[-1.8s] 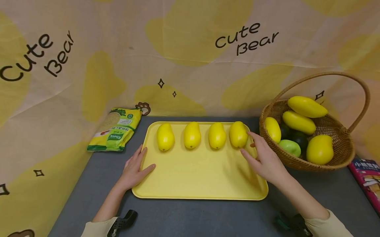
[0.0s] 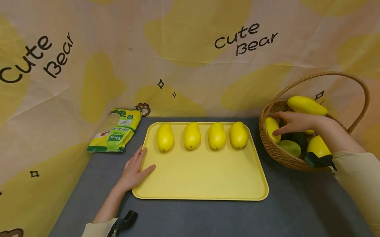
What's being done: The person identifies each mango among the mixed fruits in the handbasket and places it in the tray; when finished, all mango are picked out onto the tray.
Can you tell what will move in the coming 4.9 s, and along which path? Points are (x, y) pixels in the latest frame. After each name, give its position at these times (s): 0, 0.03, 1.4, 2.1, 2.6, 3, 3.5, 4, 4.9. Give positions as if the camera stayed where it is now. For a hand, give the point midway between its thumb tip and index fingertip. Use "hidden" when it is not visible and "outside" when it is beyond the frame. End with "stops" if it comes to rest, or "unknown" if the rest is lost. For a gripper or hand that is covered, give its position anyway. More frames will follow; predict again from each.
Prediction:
yellow mango: (273, 130) (273, 130) (279, 132) (294, 121) (270, 134) (230, 154) (198, 167) (174, 173) (156, 173)
right hand: (271, 124) (270, 124) (274, 128) (288, 116) (262, 129) (227, 142) (196, 160) (171, 161) (153, 160)

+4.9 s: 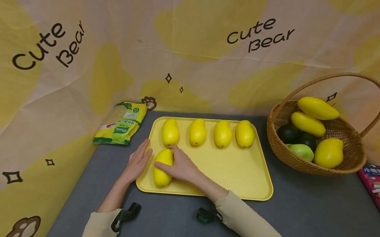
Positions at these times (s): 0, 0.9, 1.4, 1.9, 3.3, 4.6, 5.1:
yellow mango: (318, 109) (318, 109) (318, 109) (318, 109) (318, 109) (315, 106) (309, 108)
right hand: (160, 154) (165, 165) (166, 165) (176, 164) (257, 148) (313, 101) (312, 108)

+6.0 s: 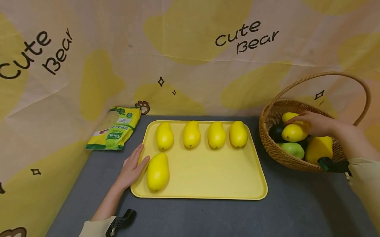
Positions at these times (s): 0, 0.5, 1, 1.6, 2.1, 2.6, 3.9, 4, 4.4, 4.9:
yellow mango: (296, 131) (299, 132) (296, 130) (286, 132) (257, 143) (229, 154) (191, 167) (190, 167) stops
right hand: (294, 127) (288, 126) (287, 126) (282, 128) (254, 141) (225, 152) (184, 167) (183, 168) (183, 168) (188, 169)

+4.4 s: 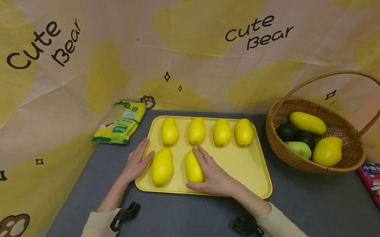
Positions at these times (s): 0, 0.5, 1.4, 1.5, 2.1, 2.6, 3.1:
right hand: (188, 165) (192, 166) (194, 168) (193, 168) (193, 169) (197, 169) (215, 164)

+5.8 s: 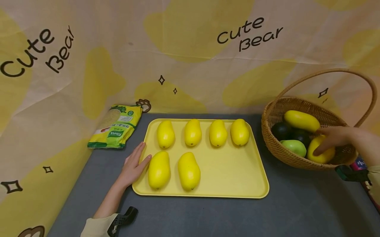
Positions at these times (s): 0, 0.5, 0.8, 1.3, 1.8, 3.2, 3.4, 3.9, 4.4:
yellow mango: (321, 149) (321, 149) (320, 149) (314, 138) (292, 129) (227, 162) (225, 165) (220, 170) (217, 171)
right hand: (313, 144) (312, 148) (313, 146) (308, 135) (290, 126) (227, 160) (223, 164) (217, 169) (214, 169)

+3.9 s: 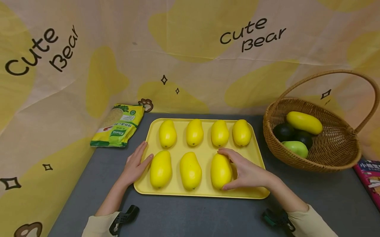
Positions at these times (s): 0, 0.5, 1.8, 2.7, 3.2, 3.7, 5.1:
right hand: (218, 169) (215, 169) (217, 167) (248, 146) (278, 126) (294, 117) (308, 126)

